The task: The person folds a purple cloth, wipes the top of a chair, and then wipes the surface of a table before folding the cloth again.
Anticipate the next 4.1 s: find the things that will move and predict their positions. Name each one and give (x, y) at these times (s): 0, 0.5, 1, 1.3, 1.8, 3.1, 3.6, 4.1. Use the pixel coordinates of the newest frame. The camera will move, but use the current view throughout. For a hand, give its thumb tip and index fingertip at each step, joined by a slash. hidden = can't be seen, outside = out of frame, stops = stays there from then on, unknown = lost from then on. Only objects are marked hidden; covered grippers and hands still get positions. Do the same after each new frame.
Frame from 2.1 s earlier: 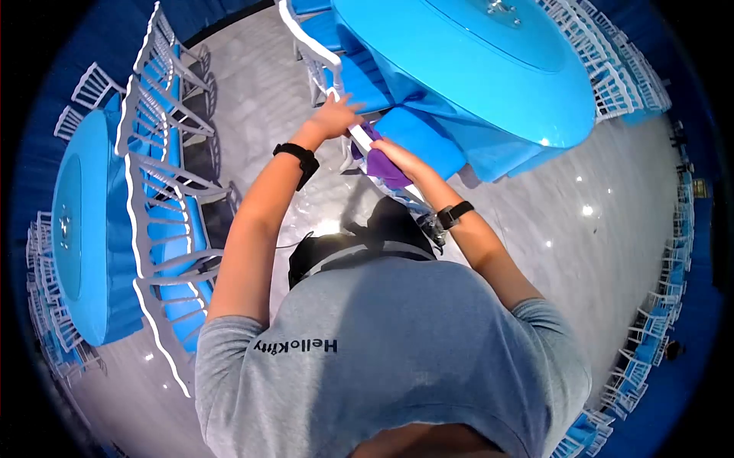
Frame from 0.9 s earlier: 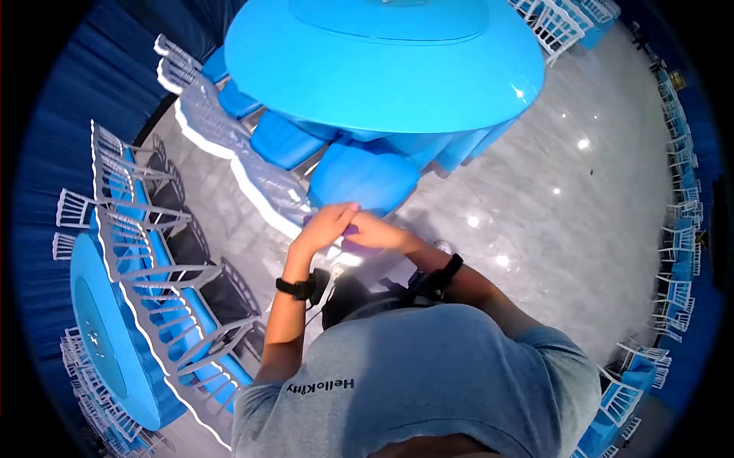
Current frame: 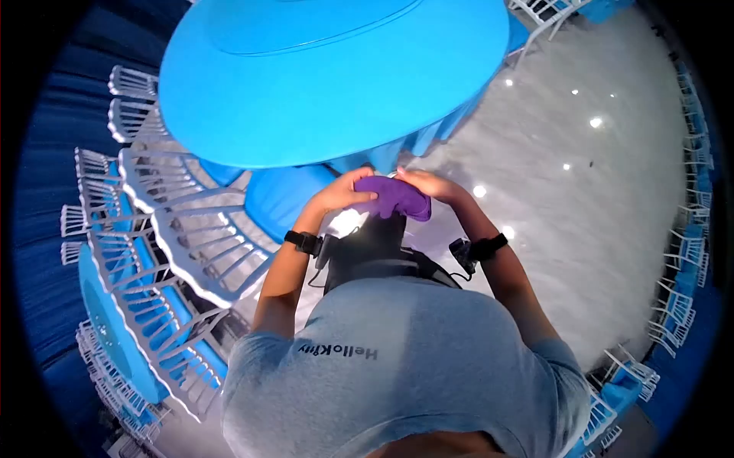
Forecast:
purple cloth: (392, 196) (400, 121) (381, 88) (400, 102) (405, 94) (371, 89) (406, 123) (347, 136)
left hand: (376, 197)/(372, 191) (383, 126)/(374, 131) (357, 90)/(346, 76) (398, 119)/(385, 101) (407, 108)/(391, 94) (382, 99)/(359, 92) (411, 134)/(386, 128) (353, 146)/(329, 148)
right hand: (397, 183)/(390, 187) (428, 117)/(433, 112) (401, 89)/(391, 73) (432, 108)/(412, 98) (421, 99)/(401, 88) (388, 93)/(371, 86) (429, 126)/(408, 121) (370, 138)/(348, 136)

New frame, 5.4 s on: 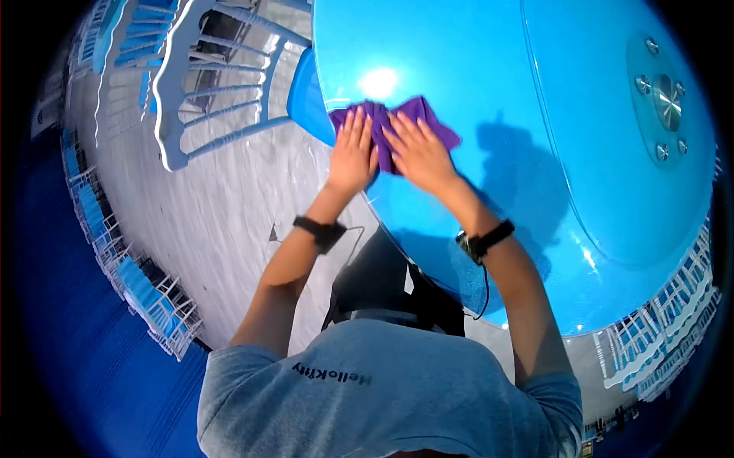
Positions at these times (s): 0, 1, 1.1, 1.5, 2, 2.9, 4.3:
purple cloth: (390, 129) (519, 292) (527, 297) (576, 323) (537, 331) (490, 306) (209, 226)
left hand: (377, 147)/(369, 117) (506, 286)/(528, 285) (517, 289)/(537, 291) (573, 314)/(589, 309) (522, 327)/(543, 323) (472, 305)/(496, 299) (207, 240)/(199, 227)
right hand: (394, 155)/(387, 128) (498, 301)/(520, 300) (508, 305)/(528, 306) (572, 328)/(583, 330) (523, 338)/(540, 337) (475, 304)/(495, 310) (213, 220)/(217, 208)

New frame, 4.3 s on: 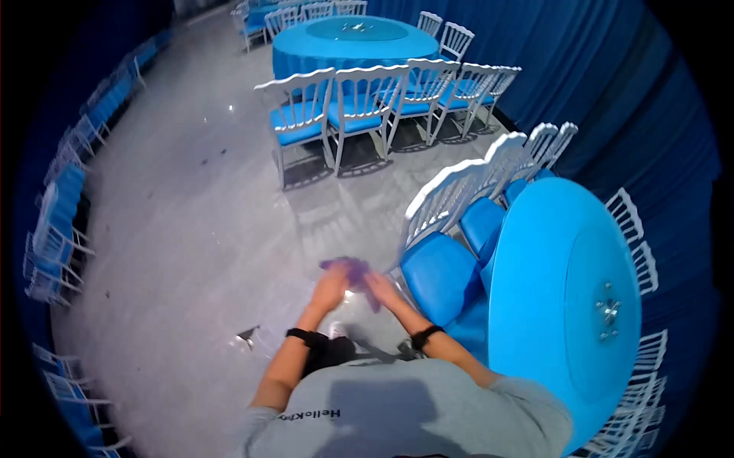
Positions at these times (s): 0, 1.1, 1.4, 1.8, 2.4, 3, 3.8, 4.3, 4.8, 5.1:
purple cloth: (354, 275) (329, 115) (333, 99) (315, 72) (277, 87) (321, 79) (287, 87) (297, 82) (322, 70) (360, 73)
left hand: (347, 283)/(351, 266) (327, 117)/(326, 112) (331, 101)/(332, 95) (312, 75)/(310, 70) (271, 82)/(268, 87) (318, 74)/(315, 85) (277, 85)/(275, 91) (289, 81)/(286, 85) (322, 75)/(318, 70) (357, 78)/(350, 70)
right hand: (364, 275)/(363, 270) (332, 115)/(330, 119) (339, 101)/(338, 103) (319, 75)/(319, 71) (278, 86)/(281, 86) (318, 75)/(322, 80) (294, 82)/(296, 83) (304, 86)/(300, 78) (333, 71)/(325, 67) (373, 75)/(369, 67)

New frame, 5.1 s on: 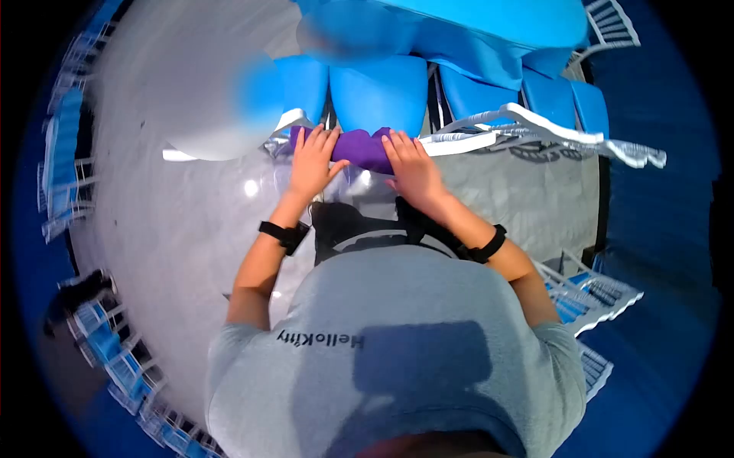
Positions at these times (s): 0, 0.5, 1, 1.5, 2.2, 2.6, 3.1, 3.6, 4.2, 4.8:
purple cloth: (359, 148) (360, 147) (364, 146) (351, 153) (348, 148) (345, 146) (354, 150) (401, 149) (404, 152) (406, 156)
left hand: (348, 161)/(337, 127) (363, 122)/(353, 121) (342, 144)/(340, 139) (329, 155)/(330, 135) (328, 144)/(334, 132) (328, 144)/(331, 136) (318, 154)/(328, 146) (372, 171)/(380, 140) (364, 137)/(353, 139) (385, 145)/(382, 129)
right hand: (388, 168)/(386, 138) (384, 144)/(388, 158) (390, 162)/(383, 141) (368, 165)/(368, 140) (365, 155)/(361, 154) (364, 165)/(358, 144) (388, 162)/(384, 139) (445, 167)/(428, 146) (444, 148)/(446, 138) (445, 160)/(450, 136)

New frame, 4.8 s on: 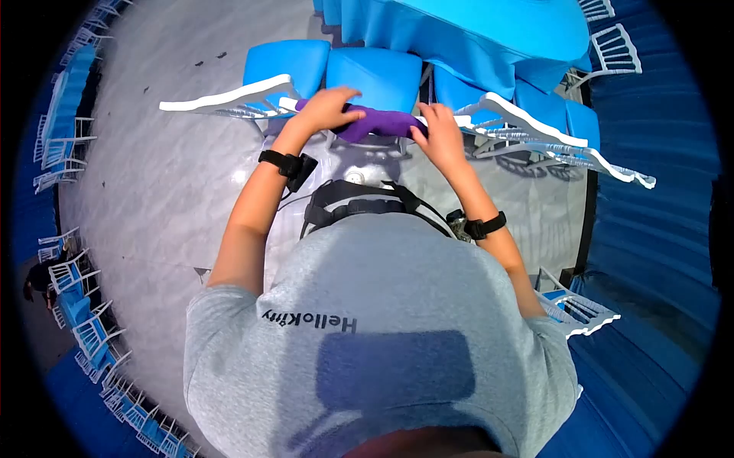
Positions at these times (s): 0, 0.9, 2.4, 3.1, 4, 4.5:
purple cloth: (377, 124) (365, 125) (415, 126) (372, 112) (431, 119) (413, 127)
left hand: (359, 112)/(359, 99) (343, 129)/(344, 130) (384, 140)/(383, 134) (386, 125)/(385, 105) (420, 139)/(421, 122) (398, 114)/(403, 116)
right hand: (415, 130)/(421, 107) (390, 136)/(384, 113) (439, 126)/(428, 126) (387, 103)/(395, 118) (449, 129)/(444, 114) (415, 129)/(395, 128)

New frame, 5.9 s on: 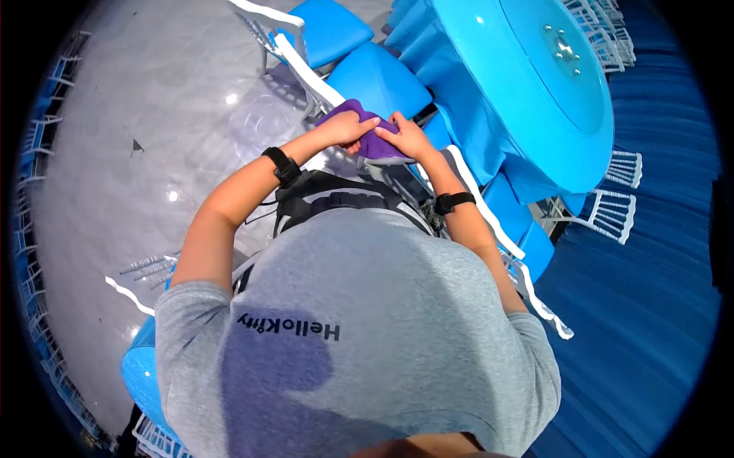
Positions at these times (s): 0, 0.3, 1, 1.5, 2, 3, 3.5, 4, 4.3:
purple cloth: (369, 135) (386, 146) (319, 88) (375, 128) (492, 193) (490, 217) (474, 208) (472, 204) (493, 228)
left hand: (380, 119)/(357, 144) (392, 145)/(394, 128) (307, 84)/(314, 68) (390, 144)/(391, 132) (484, 188)/(502, 177) (506, 247)/(504, 239) (488, 210)/(480, 201) (491, 217)/(485, 209) (501, 242)/(498, 233)
right hand: (375, 132)/(387, 127) (404, 154)/(410, 140) (322, 101)/(328, 76) (400, 150)/(403, 134) (496, 203)/(503, 192) (506, 249)/(514, 239) (484, 208)/(485, 202) (488, 222)/(488, 215) (508, 248)/(515, 238)

